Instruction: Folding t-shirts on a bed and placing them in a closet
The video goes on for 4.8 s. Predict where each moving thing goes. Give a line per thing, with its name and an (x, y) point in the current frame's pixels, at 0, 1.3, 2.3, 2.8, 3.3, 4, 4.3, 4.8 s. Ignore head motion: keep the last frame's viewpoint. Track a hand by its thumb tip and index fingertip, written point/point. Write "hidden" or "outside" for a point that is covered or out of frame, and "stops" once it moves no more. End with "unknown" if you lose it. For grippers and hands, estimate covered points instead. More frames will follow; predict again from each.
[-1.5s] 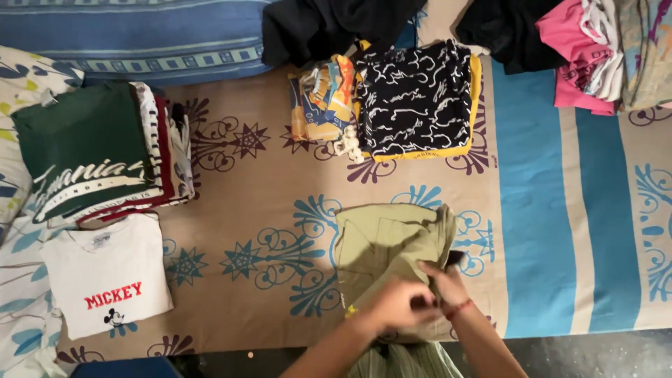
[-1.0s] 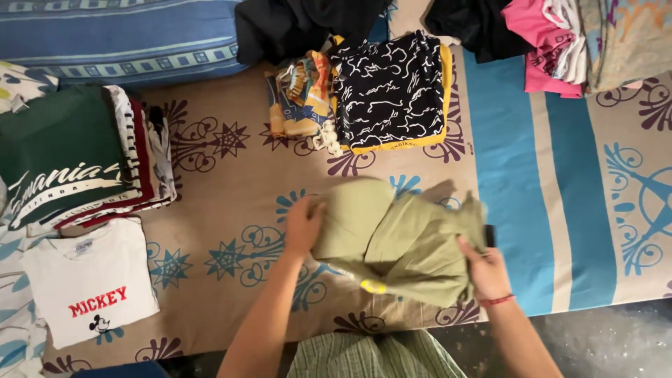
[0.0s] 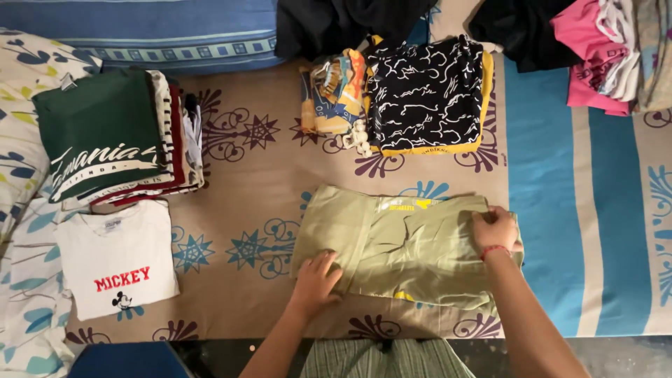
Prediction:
light olive green t-shirt: (399, 248) (370, 270) (369, 228) (379, 212) (374, 220) (380, 236) (378, 238) (367, 231)
left hand: (341, 300)/(337, 274) (279, 290)/(281, 289) (240, 146)/(232, 150) (270, 161)/(259, 140) (252, 273)/(232, 260) (229, 311)/(219, 319) (228, 334)/(211, 330) (210, 290)/(202, 278)
right hand: (475, 214)/(482, 209) (472, 266)/(477, 230) (526, 117)/(543, 117) (483, 124)/(503, 94) (482, 307)/(514, 300) (471, 352)/(473, 360) (442, 370)/(457, 369) (503, 333)/(521, 314)

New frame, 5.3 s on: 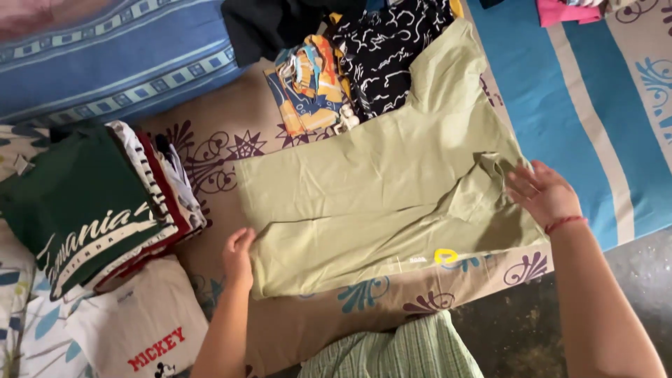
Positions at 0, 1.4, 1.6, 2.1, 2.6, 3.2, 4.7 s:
light olive green t-shirt: (388, 194) (387, 138) (403, 164) (401, 205) (404, 225) (396, 222) (395, 223)
left hand: (252, 231)/(246, 230) (171, 176)/(168, 172) (209, 226)/(206, 211) (255, 305)/(251, 307) (271, 281)/(259, 265) (273, 272)/(268, 276) (263, 269)/(259, 293)
right hand: (536, 167)/(533, 164) (630, 90)/(631, 79) (608, 147)/(626, 141) (562, 248)/(568, 247) (546, 245)/(551, 228) (521, 217)/(538, 203) (568, 225)/(566, 226)

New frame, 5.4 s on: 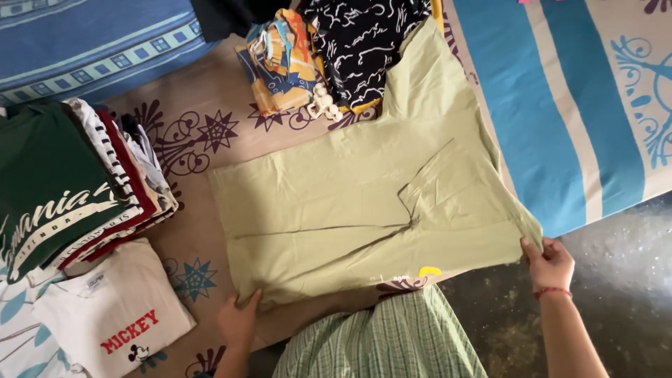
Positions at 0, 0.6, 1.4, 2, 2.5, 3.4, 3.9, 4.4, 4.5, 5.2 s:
light olive green t-shirt: (373, 205) (373, 209) (378, 208) (367, 181) (359, 183) (367, 179) (368, 180) (365, 187) stops
left hand: (260, 289)/(249, 299) (247, 268)/(223, 278) (214, 168)/(205, 177) (258, 234)/(247, 223) (243, 239)/(227, 244) (227, 271)/(228, 244) (240, 281)/(232, 293) (242, 300)/(232, 293) (235, 300)/(223, 298) (262, 247)/(229, 247)
right hand: (524, 240)/(532, 243) (489, 176)/(497, 173) (463, 75)/(468, 73) (481, 144)/(485, 137) (527, 216)/(529, 212) (510, 217)/(516, 224) (522, 219)/(528, 218) (518, 235)/(524, 224) (537, 231)/(535, 215) (512, 229)/(539, 206)

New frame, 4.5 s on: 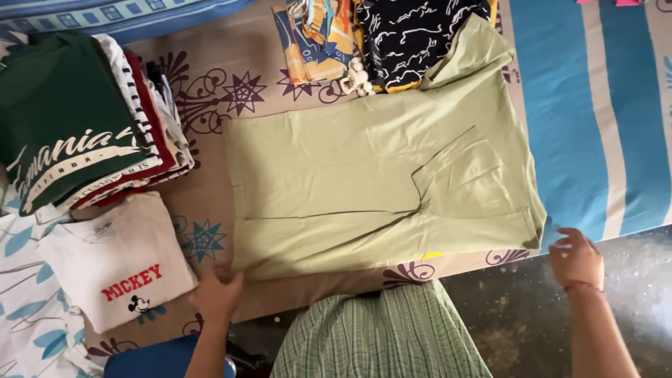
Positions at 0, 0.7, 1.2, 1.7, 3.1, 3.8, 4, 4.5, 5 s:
light olive green t-shirt: (383, 178) (383, 178) (377, 181) (385, 176) (383, 183) (387, 187) (389, 202) (381, 216) (389, 212)
left hand: (240, 274)/(227, 271) (275, 224)/(241, 220) (429, 182)/(412, 174) (442, 216)/(443, 215) (325, 137)/(319, 98) (236, 152)/(229, 144) (227, 193)/(223, 191) (250, 198)/(239, 178) (241, 186)/(235, 190)
right hand: (556, 248)/(557, 231) (534, 242)/(564, 223) (466, 168)/(483, 134) (515, 207)/(514, 193) (460, 67)/(441, 42) (540, 80)/(547, 78) (563, 165)/(561, 165) (556, 183)/(547, 175) (530, 130)/(528, 126)

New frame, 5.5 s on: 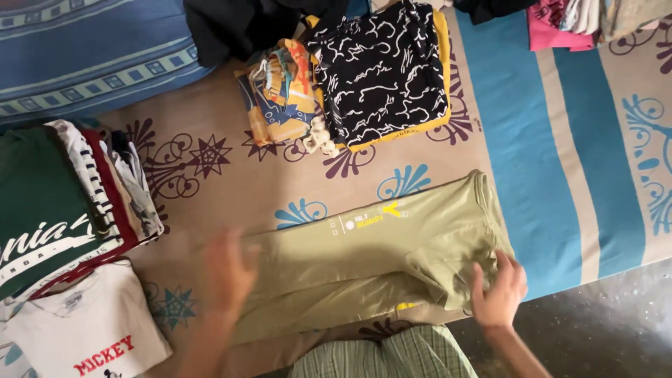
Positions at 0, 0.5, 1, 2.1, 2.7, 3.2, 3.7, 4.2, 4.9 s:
light olive green t-shirt: (368, 257) (361, 261) (361, 264) (362, 261) (362, 261) (356, 270) (351, 269) (346, 275) (376, 270)
left hand: (254, 247)/(237, 230) (420, 286)/(419, 288) (407, 250)/(403, 250) (242, 320)/(214, 316) (213, 301)/(213, 301) (220, 301)/(216, 295) (217, 291)/(214, 295) (223, 292)/(217, 289) (291, 323)/(289, 278)
right hand: (478, 268)/(496, 251) (479, 299)/(481, 307) (491, 230)/(470, 228) (439, 252)/(443, 220) (302, 311)/(295, 299) (234, 296)/(232, 293) (227, 288)/(230, 279) (227, 351)/(212, 334) (335, 260)/(313, 260)

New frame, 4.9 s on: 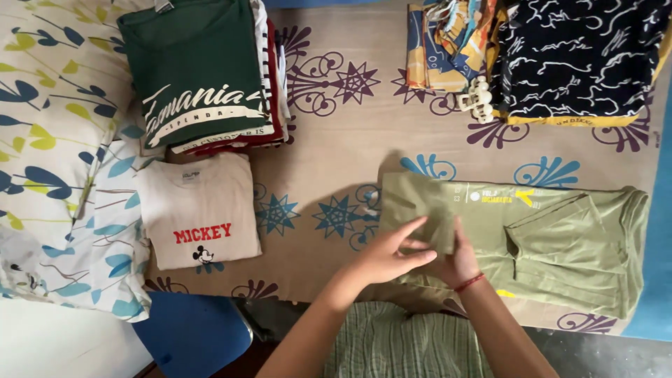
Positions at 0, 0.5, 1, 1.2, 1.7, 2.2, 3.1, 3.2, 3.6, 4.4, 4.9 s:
light olive green t-shirt: (504, 244) (507, 241) (513, 243) (541, 249) (550, 253) (558, 245) (554, 245) (562, 246) (567, 246) (604, 259) (561, 250)
left hand: (436, 257)/(427, 217) (404, 273)/(407, 239) (413, 238)/(390, 211) (453, 271)/(446, 234) (489, 263)/(489, 246) (551, 260)/(553, 227) (508, 198)/(498, 207) (521, 206)/(498, 200) (534, 264)/(526, 224) outside (531, 266)/(509, 247)
right hand: (456, 221)/(423, 216) (433, 254)/(441, 224) (422, 242)/(434, 220) (426, 228)/(428, 228) (599, 254)/(595, 240) (610, 274)/(648, 236) (611, 209)/(623, 213) (626, 215)/(643, 213) (581, 282)/(602, 252) (663, 234)/(616, 233) (656, 232)/(605, 226)

